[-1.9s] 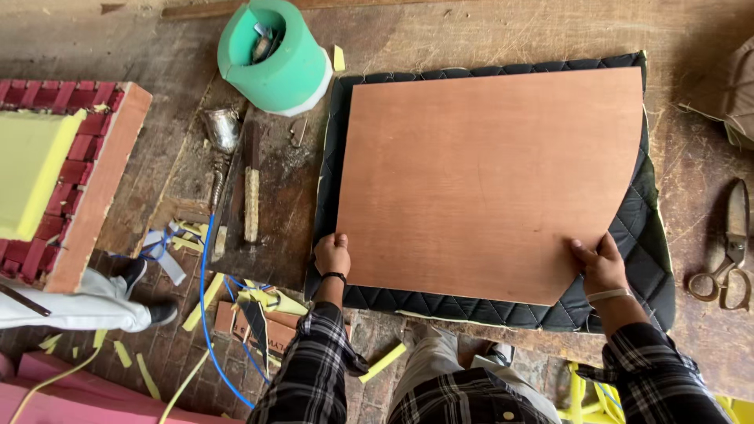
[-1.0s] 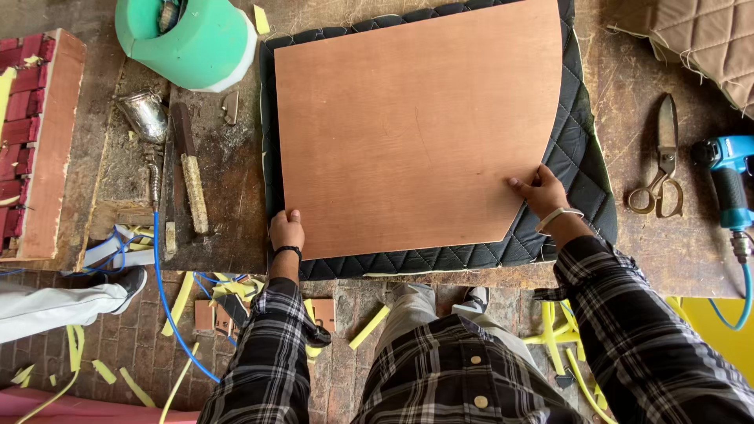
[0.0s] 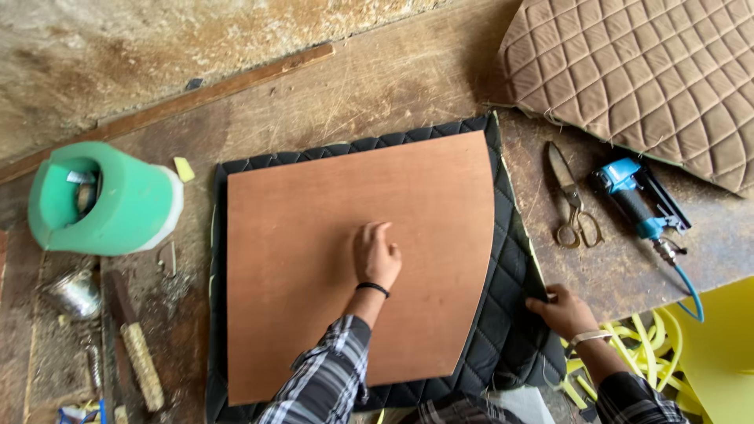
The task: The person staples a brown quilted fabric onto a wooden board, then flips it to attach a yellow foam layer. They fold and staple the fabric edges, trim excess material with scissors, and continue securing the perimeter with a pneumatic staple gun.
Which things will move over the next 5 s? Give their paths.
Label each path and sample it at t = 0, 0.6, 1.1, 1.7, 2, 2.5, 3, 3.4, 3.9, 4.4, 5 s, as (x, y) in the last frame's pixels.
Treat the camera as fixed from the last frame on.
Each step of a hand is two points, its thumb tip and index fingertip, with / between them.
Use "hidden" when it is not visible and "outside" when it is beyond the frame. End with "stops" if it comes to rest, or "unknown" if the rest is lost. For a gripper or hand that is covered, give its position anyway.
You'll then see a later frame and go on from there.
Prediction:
black-backed brown quilted fabric: (509, 300) (504, 247) (515, 207) (514, 257) (517, 266) (518, 263) (524, 266) (518, 304) (483, 264) (344, 153) (361, 146)
blue pneumatic staple gun: (636, 197) (636, 197) (636, 197) (638, 198) (632, 204) (515, 152) (513, 149) (461, 222) (362, 236) (311, 205) (311, 205)
left hand: (393, 244)/(387, 225) (470, 171)/(460, 152) (471, 178)/(459, 157) (470, 180)/(473, 157) (468, 179)/(470, 159) (466, 174)/(467, 164) (460, 170)/(463, 163) (307, 231)/(279, 227) (252, 255)/(232, 256) (227, 209)/(228, 211) (236, 198)/(258, 193)
right hand: (529, 300)/(548, 289) (476, 135)/(484, 142) (480, 148)/(480, 143) (587, 184)/(599, 178) (611, 221)/(638, 203) (513, 167)/(523, 170) (509, 170)/(516, 171) (474, 252)/(472, 218) (385, 260)/(385, 237) (206, 196)/(233, 207) (220, 175)/(233, 192)

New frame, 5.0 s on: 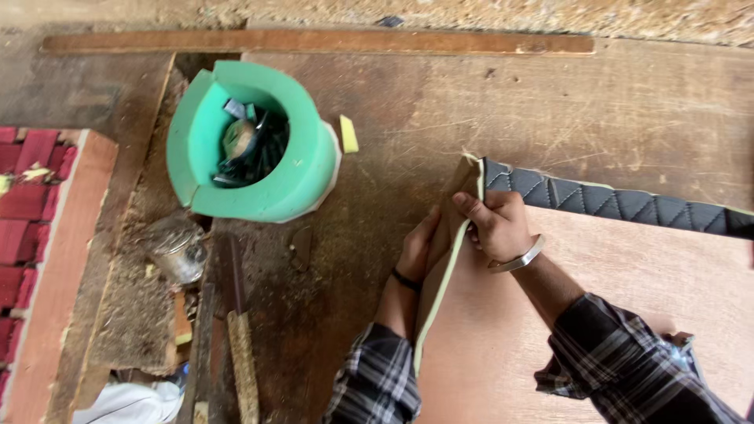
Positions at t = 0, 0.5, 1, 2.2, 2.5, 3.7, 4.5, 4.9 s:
black-backed brown quilted fabric: (613, 203) (618, 201) (621, 208) (617, 203) outside outside outside outside
blue pneumatic staple gun: (680, 350) (652, 362) (590, 329) (527, 261) (569, 368) outside (541, 407) outside
left hand: (431, 207)/(456, 209) (457, 205)/(441, 172) (471, 216)/(451, 174) (461, 248)/(425, 205) (394, 392)/(379, 374) outside outside/(405, 420) outside/(406, 409)
right hand: (460, 193)/(462, 219) (625, 322)/(656, 320) (570, 350)/(605, 309) (517, 280)/(533, 259) (553, 383)/(563, 345) outside (530, 419)/(552, 382) outside

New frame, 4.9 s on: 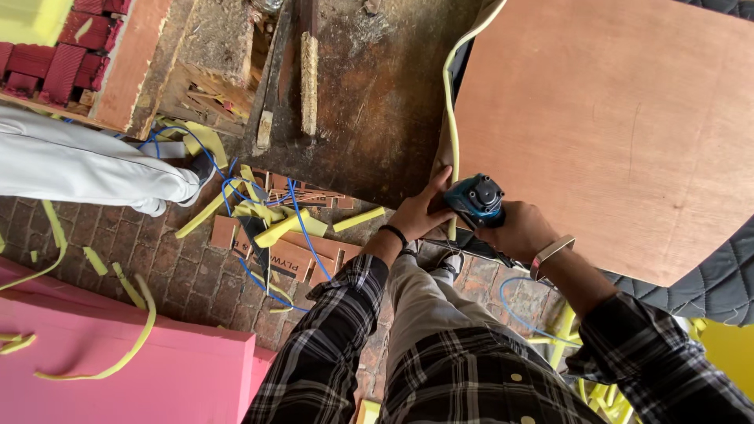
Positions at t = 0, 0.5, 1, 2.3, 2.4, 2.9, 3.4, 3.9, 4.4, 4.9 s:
black-backed brown quilted fabric: (721, 283) (698, 272) (720, 304) (692, 252) (692, 252) (729, 245) (702, 202) (692, 203) (683, 214) (673, 217)
blue pneumatic staple gun: (477, 206) (489, 211) (747, 276) outside stops
large metal scissors: hidden hidden outside outside outside (675, 373) (591, 316) (612, 303) (616, 305) (622, 295)
left hand: (452, 220)/(444, 171) (462, 235)/(453, 163) (462, 213)/(459, 187) (603, 260)/(632, 232) (610, 263)/(636, 235) (700, 270)/(727, 266) (680, 288)/(713, 296) (719, 291)/(716, 293) (734, 292)/(728, 296) (734, 292)/(733, 297)
right hand: (479, 237)/(491, 230) (488, 239)/(504, 237) (709, 289)/outside outside outside (616, 374)/(603, 368) (545, 326)/(532, 342) (567, 309)/(554, 322) (576, 305)/(564, 320) (593, 289)/(573, 303)

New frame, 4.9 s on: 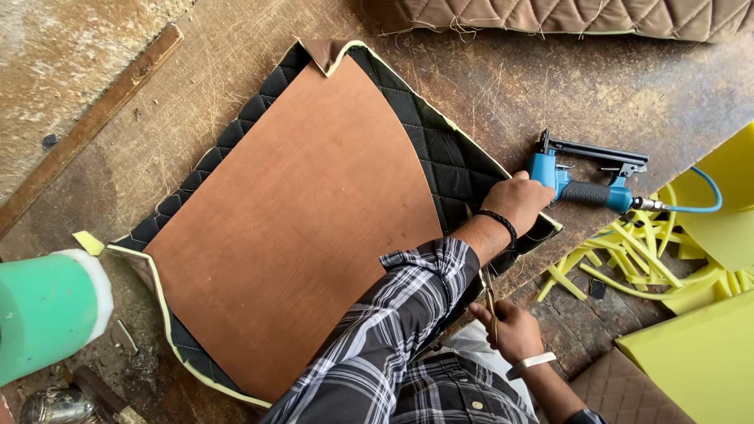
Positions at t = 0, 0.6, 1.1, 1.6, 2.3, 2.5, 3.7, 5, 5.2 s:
black-backed brown quilted fabric: (454, 171) (434, 161) (419, 148) (405, 140) (432, 182) (432, 182) (411, 169) (421, 160) (421, 159)
blue pneumatic staple gun: (582, 178) (582, 178) (582, 178) (582, 178) (582, 178) (582, 178) (582, 178) (463, 298) (464, 295)
large metal scissors: (487, 289) (457, 206) (458, 189) (432, 165) (496, 212) (498, 219) stops
triangular quilted fabric offcut: hidden hidden (501, 182) (501, 171) (225, 128) (83, 220) (133, 233) stops
left hand: (533, 197)/(540, 196) (537, 197)/(541, 198) (541, 188)/(548, 190) (555, 178)/(562, 176) (233, 159)/(212, 169) (262, 207)/(226, 218) (432, 262)/(397, 227) (426, 302)/(388, 226) (430, 301)/(392, 224)
right hand: (470, 305)/(481, 318) (459, 243)/(467, 251) (446, 207)/(465, 216) (419, 188)/(446, 202) (499, 249)/(510, 234) (484, 260)/(497, 248) (425, 310)/(439, 314) (477, 313)/(485, 295) (481, 311)/(488, 296)

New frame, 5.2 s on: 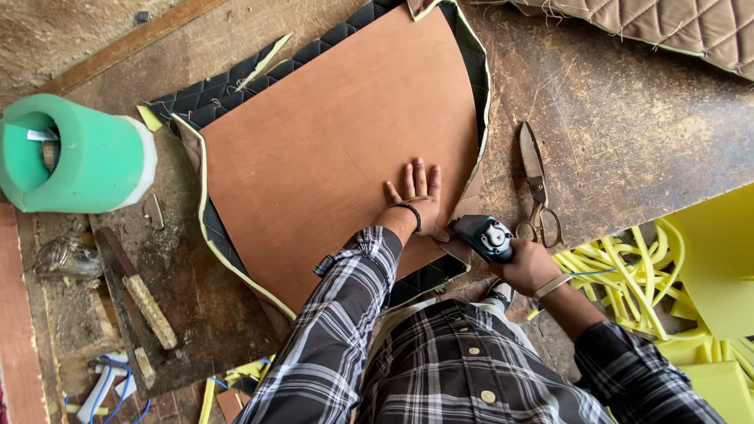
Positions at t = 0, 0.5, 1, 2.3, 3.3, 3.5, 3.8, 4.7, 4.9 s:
plywood board: (344, 159) (344, 159) (352, 190) (351, 215) (360, 219) stops
black-backed brown quilted fabric: (481, 106) (478, 95) (498, 96) (510, 229) (468, 335) (463, 338) (460, 342) (425, 352) (478, 316)
blue pneumatic staple gun: (485, 239) (613, 165) (674, 125) stops
large metal scissors: (537, 191) (537, 191) (549, 178) (562, 239) (584, 251) (582, 251) (588, 246) (532, 265) (526, 279)
left hand: (450, 242)/(434, 165) (483, 201)/(444, 157) (471, 225)/(468, 209) (514, 164)/(513, 158) (524, 231)/(522, 234) (525, 235)/(522, 235) (520, 238)/(516, 235) (514, 256)/(508, 255) (489, 251)/(484, 250)
right hand: (494, 267)/(504, 259) (595, 199)/(617, 163) (546, 224)/(548, 198) (599, 265)/(582, 283) (633, 246)/(644, 269) (630, 247)/(643, 261) (642, 224)/(655, 254) (569, 284)/(577, 302) (557, 311)/(566, 328)

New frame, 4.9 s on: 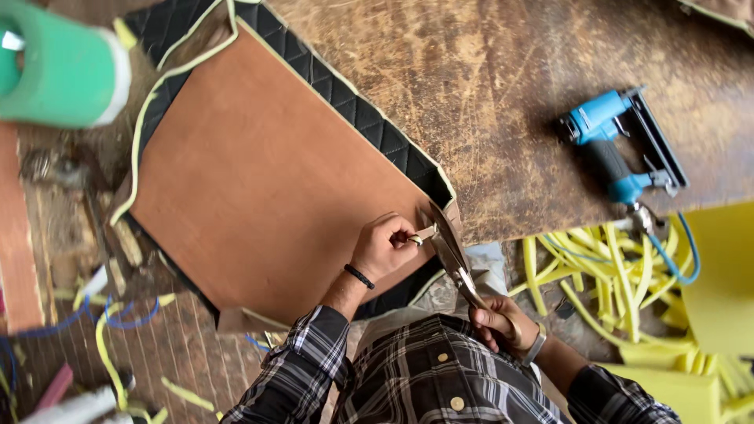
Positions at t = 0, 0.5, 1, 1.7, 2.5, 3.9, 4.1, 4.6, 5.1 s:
black-backed brown quilted fabric: (398, 297) (385, 293) (381, 280) (442, 241) (443, 235) (404, 278) stops
large metal scissors: (459, 273) (431, 258) (424, 273) (413, 168) (432, 180) (507, 222) (510, 205) (536, 159) (535, 136)
narrow fabric scrap: (424, 234) (403, 212) (418, 146) (418, 146) (418, 146) (418, 146) (391, 216) (285, 253) (299, 265)
small brown fabric scrap: hidden hidden hidden (490, 124) (482, 116) (385, 137) (400, 204) (296, 233) (280, 221)
left hand: (416, 241)/(410, 239) (395, 197)/(393, 203) (466, 189)/(450, 185) (488, 121)/(473, 127) (485, 118)/(469, 128) (383, 156)/(375, 155) (396, 223)/(390, 219) (308, 242)/(301, 237) (308, 222)/(303, 225)
right hand: (475, 312)/(483, 328) (420, 291)/(422, 310) (418, 313)/(402, 330) (373, 172)/(362, 186) (406, 208)/(397, 223) (501, 256)/(510, 273) (505, 245)/(511, 262) (516, 187)/(525, 200) (516, 174)/(533, 173)

